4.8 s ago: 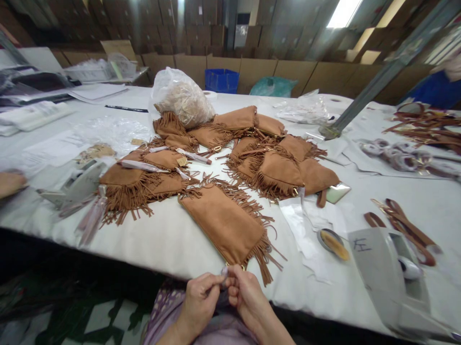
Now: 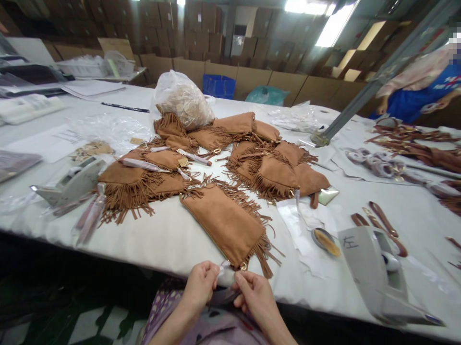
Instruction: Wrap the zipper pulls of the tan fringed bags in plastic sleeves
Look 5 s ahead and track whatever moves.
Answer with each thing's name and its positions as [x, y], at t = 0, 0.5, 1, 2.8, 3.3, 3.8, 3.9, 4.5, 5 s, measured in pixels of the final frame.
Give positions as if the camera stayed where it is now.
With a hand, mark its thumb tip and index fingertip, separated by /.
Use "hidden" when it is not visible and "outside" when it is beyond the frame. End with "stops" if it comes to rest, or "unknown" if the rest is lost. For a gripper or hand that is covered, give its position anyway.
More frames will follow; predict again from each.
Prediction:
tan fringed bag: [227, 224] [226, 223] [226, 221] [144, 142] [141, 148] stops
tan fringed bag: [278, 173] [278, 173] [278, 173] [278, 173] [275, 169] [271, 164] [263, 164] [209, 227] [209, 226]
left hand: [221, 262]/[217, 277] [221, 270]/[222, 283] [221, 268]/[219, 271] [142, 144]/[111, 136] [217, 235]/[216, 236] [217, 238]/[217, 235] [217, 235]/[217, 233] [207, 246]/[213, 247] [202, 243]/[206, 244]
right hand: [235, 271]/[233, 278] [226, 268]/[236, 252] [238, 253]/[230, 242] [281, 244]/[281, 239] unknown

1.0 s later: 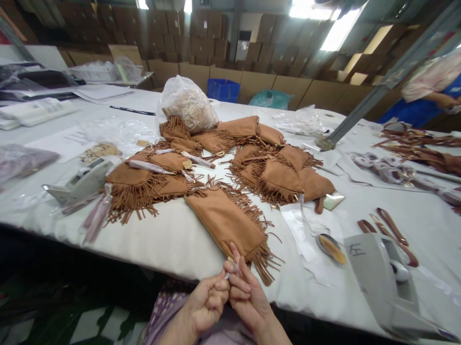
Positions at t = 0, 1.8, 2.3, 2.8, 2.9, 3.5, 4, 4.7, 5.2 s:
tan fringed bag: [228, 224] [150, 145] [146, 150] stops
tan fringed bag: [281, 178] [281, 178] [278, 173] [274, 168] [266, 168] [212, 230] stops
left hand: [222, 272]/[221, 274] [148, 147]/[118, 138] [220, 238]/[218, 238] [219, 241]/[219, 238] [219, 237]/[219, 236] [209, 249]/[215, 250] [204, 246]/[208, 246] [216, 272]/[224, 266] [219, 273]/[228, 274]
right hand: [240, 257]/[232, 245] [284, 249]/[284, 244] unknown

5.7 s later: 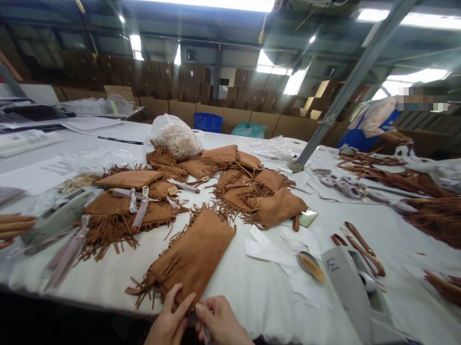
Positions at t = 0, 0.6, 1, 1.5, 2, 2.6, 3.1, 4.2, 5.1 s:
tan fringed bag: [193, 255] [194, 246] [194, 244] [193, 247] [192, 243] [195, 242] [195, 242] [196, 240] [195, 238]
left hand: [182, 308]/[193, 291] [172, 310]/[175, 316] [169, 308]/[177, 321] [171, 300]/[173, 304] [167, 298]/[171, 306] [164, 298]/[172, 312] [161, 297]/[172, 314] outside [169, 290]/[169, 306]
right hand: [192, 302]/[195, 327] [174, 282]/[173, 306] [172, 281]/[181, 298] [176, 288]/[176, 308] [167, 294]/[172, 311] [162, 294]/[172, 308] [162, 293]/[171, 307] [169, 278]/[174, 296] [171, 277]/[178, 300]

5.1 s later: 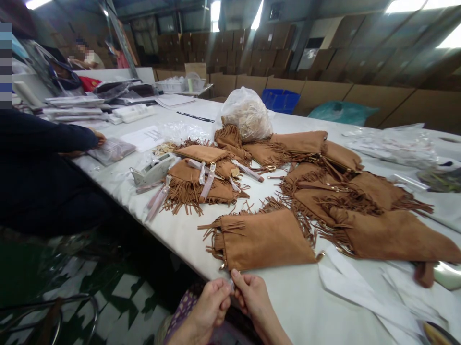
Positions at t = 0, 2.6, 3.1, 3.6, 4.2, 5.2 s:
right hand: [234, 267]/[237, 292] outside outside unknown

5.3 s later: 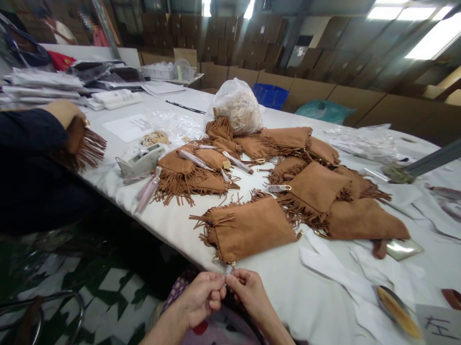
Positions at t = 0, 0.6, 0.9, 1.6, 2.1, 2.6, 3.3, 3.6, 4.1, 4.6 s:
tan fringed bag: [250, 228] [250, 228] [248, 228] [253, 218] [258, 218] [261, 217] [261, 240] [268, 243] [267, 239] [268, 238]
oval brush with yellow bristles: [396, 310] [396, 310] [396, 310] [396, 310] [396, 310] [396, 310] [396, 310] [396, 310] [412, 321] [404, 315]
left hand: [228, 275]/[224, 285] [225, 274]/[225, 284] [230, 280]/[228, 282] [221, 223]/[232, 233] [242, 239]/[239, 222] [227, 234]/[226, 226] [243, 279]/[244, 274] [282, 324]/[286, 281] [282, 278]/[273, 284] unknown
right hand: [225, 273]/[231, 287] [226, 270]/[230, 258] [231, 265]/[231, 264] [251, 230]/[263, 248] [257, 230]/[267, 246] [256, 232]/[264, 244] [252, 322]/[243, 303] [293, 304]/[280, 298] [426, 334]/[420, 329] [423, 316]/[423, 328]

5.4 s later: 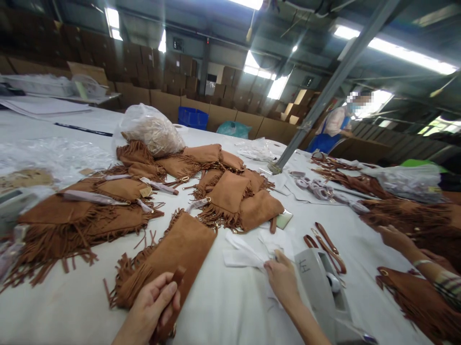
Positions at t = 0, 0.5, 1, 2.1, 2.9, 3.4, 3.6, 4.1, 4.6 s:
translucent plastic sleeve: [245, 257] [239, 267] [219, 262] [209, 271] [205, 279] outside outside outside outside
left hand: [179, 279]/[179, 295] [182, 273]/[182, 288] [192, 285]/[196, 293] [177, 300]/[182, 300] [165, 313]/[171, 322] [124, 332]/outside outside [155, 333]/[156, 342] outside
right hand: [267, 264]/[265, 271] [238, 261]/[243, 273] [211, 259]/[210, 267] unknown

